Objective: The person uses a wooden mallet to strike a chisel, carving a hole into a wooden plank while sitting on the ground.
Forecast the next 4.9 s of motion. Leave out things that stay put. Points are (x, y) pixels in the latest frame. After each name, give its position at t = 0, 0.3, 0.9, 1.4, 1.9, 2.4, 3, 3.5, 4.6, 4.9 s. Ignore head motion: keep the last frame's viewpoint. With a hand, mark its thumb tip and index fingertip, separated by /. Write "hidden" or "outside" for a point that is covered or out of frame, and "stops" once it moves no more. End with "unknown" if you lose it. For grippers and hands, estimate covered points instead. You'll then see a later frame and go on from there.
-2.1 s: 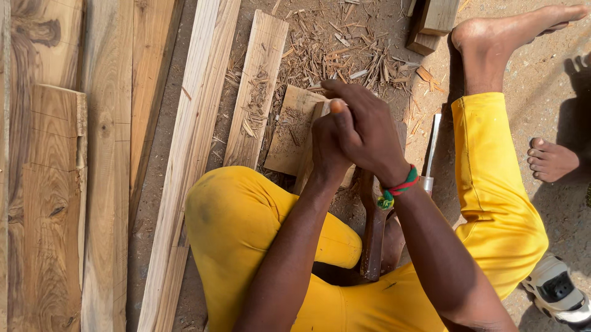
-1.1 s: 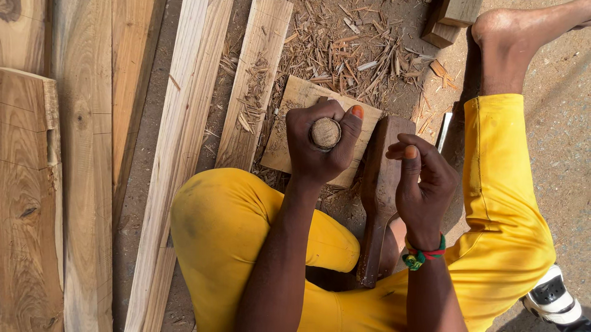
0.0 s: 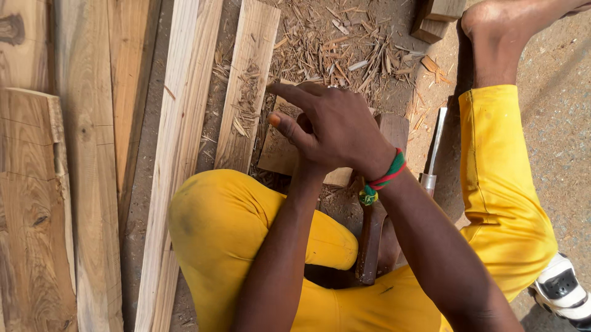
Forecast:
wide chisel with round wooden handle: (341, 131) (348, 131) (329, 126) hidden hidden hidden (336, 145) (292, 134) (430, 198) (414, 178)
left hand: (318, 111)/(346, 98) (369, 113)/(351, 133) (356, 103)/(339, 132) (350, 121)/(347, 106) (353, 146)/(343, 123) (360, 142)/(344, 117) (359, 130)/(345, 139) (324, 100)/(320, 134) (504, 232)/(499, 219) (495, 192)/(471, 185)
right hand: (276, 119)/(275, 88) (422, 108)/(400, 86) (412, 116)/(385, 89) (290, 109)/(284, 79) (278, 136)/(283, 104) (278, 134)/(282, 91) (352, 122)/(342, 99) (383, 161)/(404, 139) (384, 164)/(396, 146) (377, 156)/(394, 136)

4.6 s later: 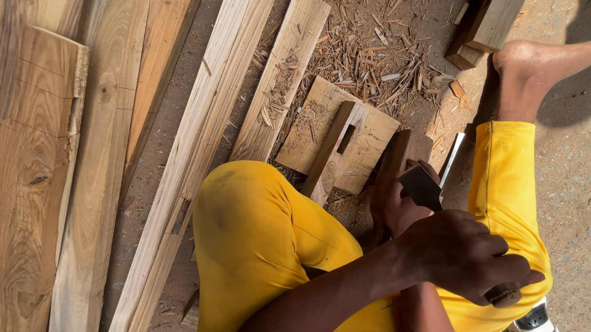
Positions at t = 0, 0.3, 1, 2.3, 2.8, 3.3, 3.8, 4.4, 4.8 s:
wide chisel with round wooden handle: (452, 231) (440, 208) (433, 187) (347, 133) hidden hidden hidden hidden (440, 227)
left hand: (524, 280)/(523, 268) (526, 241)/(501, 228) (523, 226)/(497, 212) (379, 107)/(361, 139) (363, 152)/(375, 130) (346, 121)/(381, 129) (386, 145)/(392, 145) (348, 138)/(372, 134) (505, 270)/(497, 262)
right hand: (401, 183)/(418, 168) (396, 174)/(419, 158) (406, 186)/(407, 173) (494, 169)/(491, 152) (350, 154)/(346, 116) (322, 134)/(339, 150) (317, 132)/(328, 143) (343, 133)/(334, 124) (509, 202)/(477, 188)

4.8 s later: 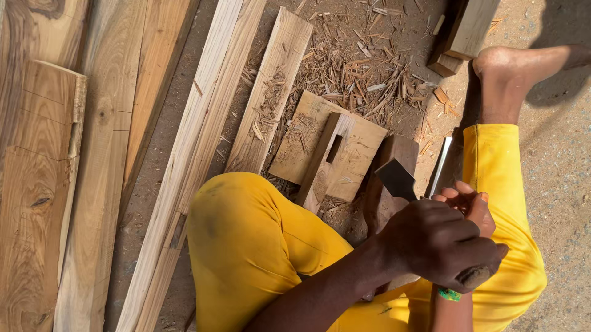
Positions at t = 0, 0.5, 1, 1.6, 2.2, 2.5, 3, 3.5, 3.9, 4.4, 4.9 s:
wide chisel with round wooden handle: (428, 219) (399, 178) (378, 164) (328, 143) hidden hidden hidden hidden hidden (358, 145) (353, 138)
left hand: (492, 255)/(483, 248) (453, 182)/(429, 189) (405, 139)/(386, 164) (360, 120)/(341, 147) (345, 138)/(364, 130) (344, 142)/(368, 136) (330, 133)/(363, 130) (310, 125)/(347, 115) (341, 125)/(377, 116) (386, 147)/(366, 154) (392, 121)/(366, 144)
right hand: (495, 192)/(466, 182) (530, 155)/(488, 140) (488, 159)/(477, 144) (527, 182)/(481, 157) (312, 145)/(308, 120) (332, 140)/(325, 111) (305, 145)/(311, 129) (303, 136)/(316, 125) (317, 121)/(332, 135) (426, 150)/(398, 137) (498, 168)/(448, 154)

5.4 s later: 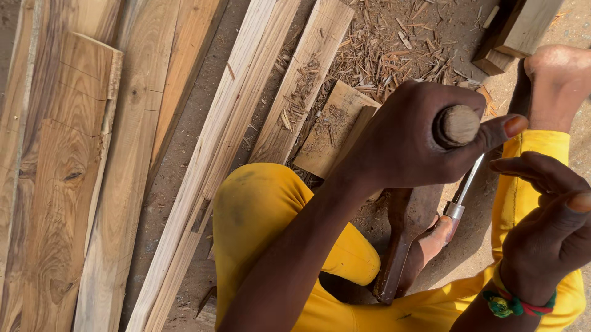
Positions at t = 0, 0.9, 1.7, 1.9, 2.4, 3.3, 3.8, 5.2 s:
wide chisel with round wooden handle: (456, 126) (421, 124) hidden hidden hidden (421, 122) (409, 137) hidden
left hand: (514, 133)/(441, 150) (458, 128)/(437, 120) (381, 129)/(423, 120) (396, 133)/(421, 132) (387, 125)/(410, 125) (465, 124)/(425, 143) (441, 134)/(423, 147) (415, 156)/(413, 141)
right hand: (580, 210)/(525, 176) (581, 198)/(524, 171) (381, 146)/(373, 118) (361, 133)/(353, 130) (360, 123)/(353, 125) (448, 172)/(438, 162) (539, 160)/(507, 146) (422, 118)/(404, 102)

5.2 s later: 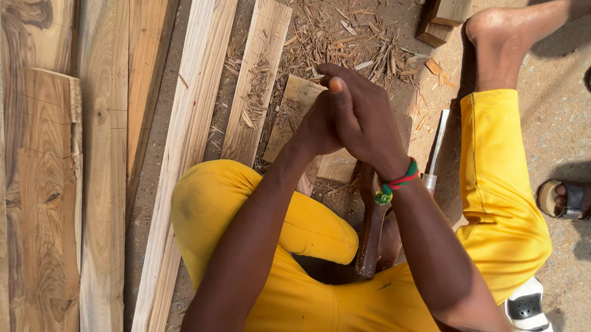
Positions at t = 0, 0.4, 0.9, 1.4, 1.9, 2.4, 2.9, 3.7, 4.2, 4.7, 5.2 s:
wide chisel with round wooden handle: hidden (337, 80) (337, 86) (345, 94) hidden hidden hidden (303, 54) (313, 77) (313, 113) (304, 135)
left hand: (364, 124)/(360, 110) (372, 85)/(354, 101) (370, 79)/(356, 93) (371, 88)/(358, 105) (325, 113)/(338, 119) (296, 102)/(329, 81) (369, 116)/(363, 112) (339, 43)/(342, 61) (353, 65)/(340, 101) (346, 107)/(330, 130) (335, 120)/(324, 134)
right hand: (336, 84)/(325, 73) (371, 164)/(374, 152) (376, 153)/(376, 146) (426, 86)/(415, 87) (244, 135)/(251, 99) (278, 110)/(278, 100) (337, 74)/(325, 62) (409, 154)/(400, 148) (409, 166)/(400, 158) (444, 159)/(424, 152) (453, 161)/(427, 155)

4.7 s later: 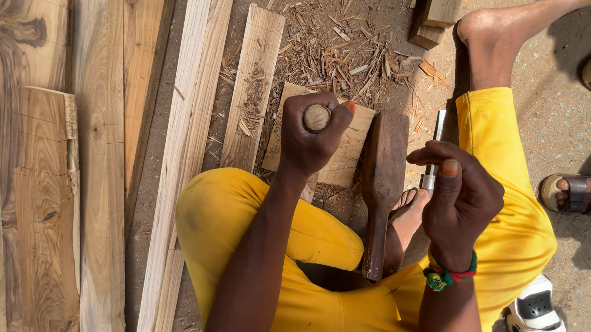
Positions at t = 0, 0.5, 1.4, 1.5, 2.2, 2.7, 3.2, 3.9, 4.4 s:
wide chisel with round wooden handle: (317, 118) (308, 139) (320, 139) hidden hidden hidden hidden hidden hidden
left hand: (349, 110)/(333, 134) (338, 124)/(328, 138) (351, 122)/(338, 134) (355, 122)/(343, 134) (361, 110)/(349, 118) (363, 125)/(348, 129) (358, 132)/(342, 125) (356, 139)/(339, 117) (355, 139)/(339, 109)
right hand: (450, 158)/(429, 153) (461, 159)/(433, 156) (343, 142)/(332, 100) (281, 129)/(279, 87) (317, 110)/(316, 80) (311, 128)/(300, 59) (291, 141)/(290, 63) (269, 114)/(271, 84) (315, 132)/(308, 69)

